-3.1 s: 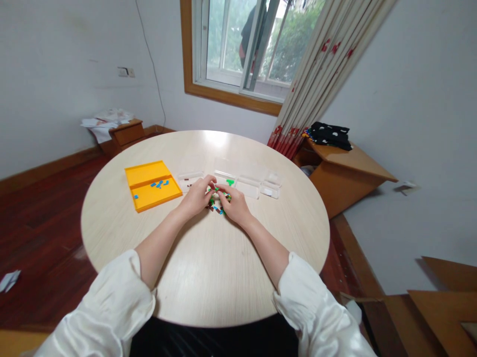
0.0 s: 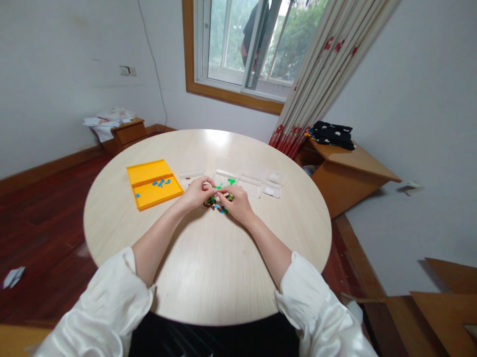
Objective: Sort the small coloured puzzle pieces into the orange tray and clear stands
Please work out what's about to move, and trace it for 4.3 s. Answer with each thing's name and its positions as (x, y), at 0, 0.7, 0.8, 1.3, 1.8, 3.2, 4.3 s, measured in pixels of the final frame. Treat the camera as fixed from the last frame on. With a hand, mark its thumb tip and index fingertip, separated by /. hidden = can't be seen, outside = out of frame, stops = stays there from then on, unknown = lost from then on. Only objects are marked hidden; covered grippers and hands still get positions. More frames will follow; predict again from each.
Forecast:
small green puzzle piece: (217, 189) (228, 186) (231, 185) (231, 183) hidden hidden hidden
left hand: (223, 190)/(214, 187) (218, 189)/(214, 190) (216, 191)/(213, 192) (211, 195)/(213, 200) (210, 200)/(214, 204) (215, 187)/(215, 194) (207, 196)/(209, 199)
right hand: (217, 193)/(214, 194) (228, 187)/(226, 189) (232, 185)/(230, 187) (234, 188)/(230, 186) (232, 189)/(229, 176) (219, 194)/(212, 192) (227, 192)/(226, 178)

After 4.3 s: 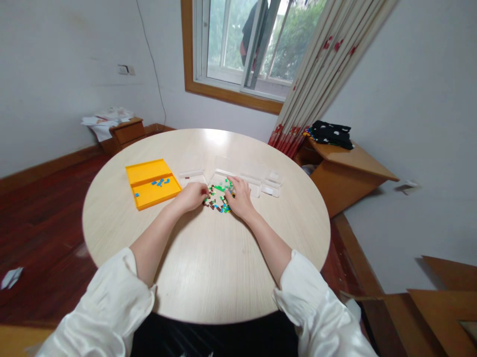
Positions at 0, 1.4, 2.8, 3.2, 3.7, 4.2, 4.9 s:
left hand: (207, 196)/(209, 199) (217, 193)/(216, 193) (202, 199)/(204, 202) (203, 197)/(205, 199) (202, 191)/(206, 193) (203, 183)/(209, 183) (217, 186)/(211, 192)
right hand: (227, 191)/(225, 178) (217, 193)/(215, 194) (233, 183)/(231, 186) (234, 182)/(232, 185) (233, 184)/(231, 184) (232, 183)/(230, 184) (219, 189)/(214, 185)

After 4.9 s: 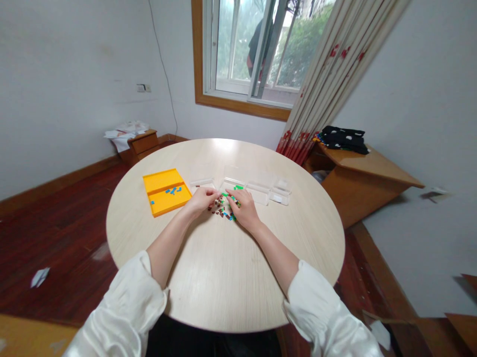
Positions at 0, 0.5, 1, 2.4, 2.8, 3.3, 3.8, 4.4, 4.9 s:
small brown puzzle piece: (221, 195) (222, 194) (211, 189) (202, 191) stops
left hand: (226, 194)/(220, 200) (228, 193)/(220, 201) (214, 182)/(210, 192) (219, 203)/(224, 204) (223, 205)/(225, 207) (223, 204)/(224, 208) (221, 196)/(223, 199) (225, 195)/(224, 201) (226, 194)/(225, 200)
right hand: (228, 197)/(223, 193) (231, 196)/(228, 198) (244, 191)/(240, 188) (240, 192)/(236, 189) (240, 192)/(236, 189) (240, 192)/(235, 190) (225, 201)/(219, 198) stops

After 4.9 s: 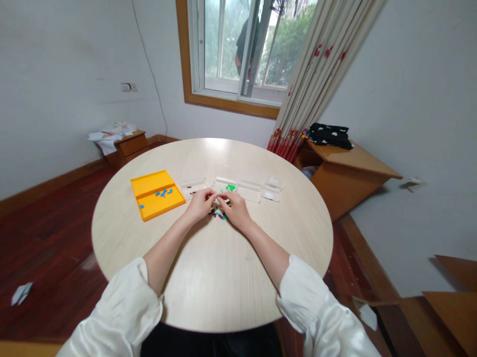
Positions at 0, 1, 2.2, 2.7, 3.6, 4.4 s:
right hand: (218, 198)/(215, 198) (219, 197)/(216, 197) (216, 200)/(211, 193) (224, 194)/(219, 185) (221, 202)/(212, 201) (222, 200)/(216, 199)

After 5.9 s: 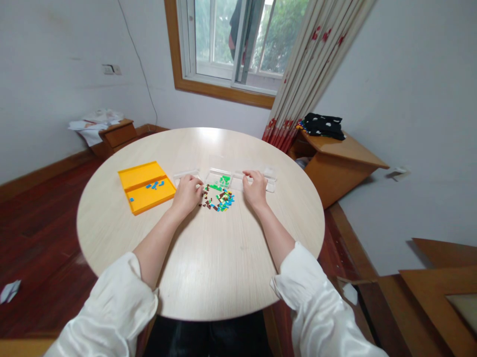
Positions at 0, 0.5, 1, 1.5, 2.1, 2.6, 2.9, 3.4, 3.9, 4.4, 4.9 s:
small white puzzle piece: hidden hidden (214, 185) (252, 175) hidden hidden hidden (253, 188) (253, 188) hidden hidden
left hand: (201, 186)/(203, 186) (206, 181)/(207, 186) (214, 186)/(215, 191) (199, 185)/(204, 184) (202, 194)/(210, 190) (202, 192)/(209, 191) (203, 192)/(209, 192) (206, 190)/(209, 191) (217, 188)/(214, 188) (194, 179)/(198, 175) (201, 188)/(206, 186)
right hand: (246, 177)/(241, 174) (227, 183)/(222, 181) (214, 189)/(210, 188) (251, 175)/(250, 173) (228, 185)/(222, 183) (227, 186)/(221, 184) (227, 186)/(220, 185) (225, 186)/(219, 185) (214, 189)/(210, 187) (250, 174)/(248, 172) (229, 187)/(223, 183)

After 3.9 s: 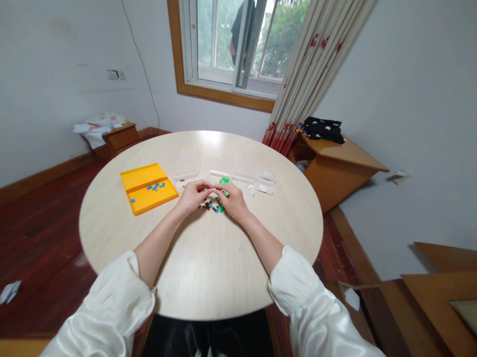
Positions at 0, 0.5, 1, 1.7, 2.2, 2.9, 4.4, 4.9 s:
left hand: (216, 190)/(213, 190) (194, 181)/(198, 178) (201, 191)/(206, 188) (204, 193)/(206, 198) (210, 198)/(212, 198) (208, 190)/(210, 193) (204, 194)/(205, 198) (204, 194)/(205, 198)
right hand: (213, 191)/(209, 190) (249, 177)/(247, 175) (228, 189)/(222, 186) (217, 193)/(215, 194) (215, 199)/(214, 199) (213, 194)/(209, 195) (221, 195)/(216, 196) (220, 195)/(216, 195)

